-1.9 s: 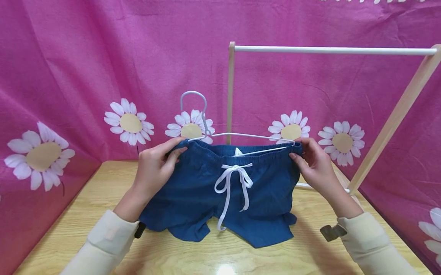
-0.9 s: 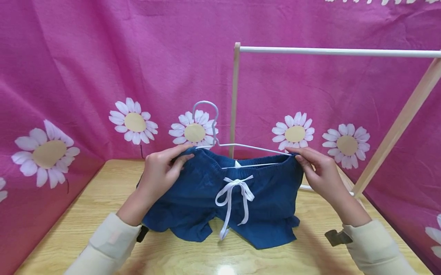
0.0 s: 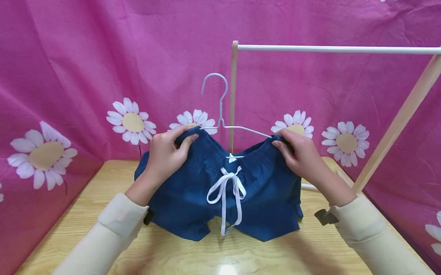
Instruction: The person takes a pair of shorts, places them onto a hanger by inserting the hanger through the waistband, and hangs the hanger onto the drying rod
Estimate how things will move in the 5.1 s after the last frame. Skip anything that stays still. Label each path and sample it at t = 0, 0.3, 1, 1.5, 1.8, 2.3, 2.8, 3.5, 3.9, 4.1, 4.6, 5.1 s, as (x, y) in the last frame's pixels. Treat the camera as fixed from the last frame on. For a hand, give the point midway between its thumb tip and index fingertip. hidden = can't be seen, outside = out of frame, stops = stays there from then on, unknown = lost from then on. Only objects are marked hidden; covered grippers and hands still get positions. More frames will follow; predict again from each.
blue drawstring shorts: (224, 191) (218, 185) (219, 186) (221, 185) (224, 184) (227, 189) (229, 190) (234, 185) (233, 185) (233, 184) (232, 187) (225, 184)
white wire hanger: (222, 122) (216, 117) (223, 120) (236, 113) (242, 111) (246, 114) (248, 118) (248, 123) (251, 122) (250, 122) (245, 125) (226, 122)
left hand: (201, 133) (197, 128) (185, 137) (174, 138) (173, 137) (187, 143) (183, 142) (181, 151) (185, 150) (183, 151) (184, 152) (177, 147)
right hand: (273, 143) (266, 138) (266, 137) (276, 134) (281, 134) (285, 136) (288, 139) (289, 137) (292, 136) (289, 138) (284, 143) (288, 140)

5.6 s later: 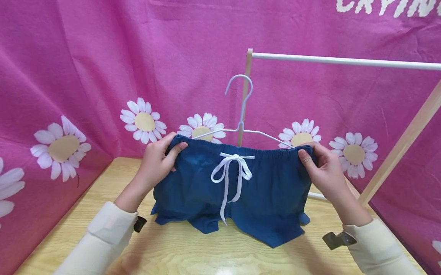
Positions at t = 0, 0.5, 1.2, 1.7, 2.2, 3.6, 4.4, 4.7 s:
blue drawstring shorts: (232, 188) (242, 184) (249, 187) (246, 188) (244, 187) (241, 196) (238, 200) (238, 198)
white wire hanger: (241, 125) (259, 113) (259, 118) (257, 119) (255, 119) (257, 127) (246, 134) (247, 138)
left hand: (189, 146) (182, 148) (185, 144) (188, 146) (185, 146) (185, 146) (202, 155) (196, 159)
right hand: (298, 151) (317, 146) (322, 145) (318, 147) (314, 150) (309, 159) (298, 159) (300, 160)

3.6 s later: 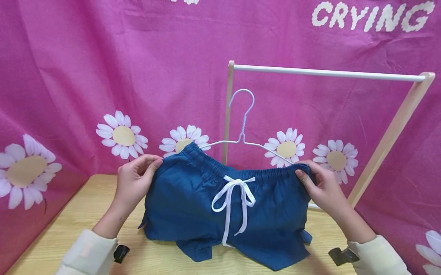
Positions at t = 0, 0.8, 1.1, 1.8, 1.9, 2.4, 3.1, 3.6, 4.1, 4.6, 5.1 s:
blue drawstring shorts: (229, 211) (226, 215) (226, 213) (225, 215) (225, 215) (224, 210) (228, 209) (234, 207) (263, 193) (285, 184) (309, 175)
white wire hanger: (242, 137) (232, 144) (233, 149) (237, 152) (237, 153) (242, 146) (243, 146) (249, 139) (279, 117) (309, 104) (333, 95)
left hand: (167, 160) (186, 169) (179, 173) (178, 168) (177, 169) (170, 167) (177, 165) (177, 166) (181, 182) (182, 192) (178, 199)
right hand: (295, 168) (284, 169) (287, 170) (289, 174) (290, 175) (290, 171) (294, 175) (304, 169) (339, 153) (369, 147) (392, 139)

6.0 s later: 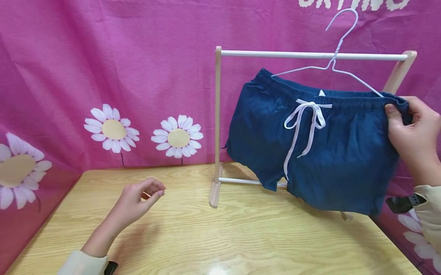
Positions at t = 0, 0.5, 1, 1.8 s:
blue drawstring shorts: (311, 142) (303, 149) (298, 155) (292, 160)
white wire hanger: (333, 63) (320, 75) (311, 84) (307, 93)
left hand: (170, 190) (172, 192) (177, 193) (180, 194)
right hand: (383, 105) (366, 112) (357, 120) (349, 129)

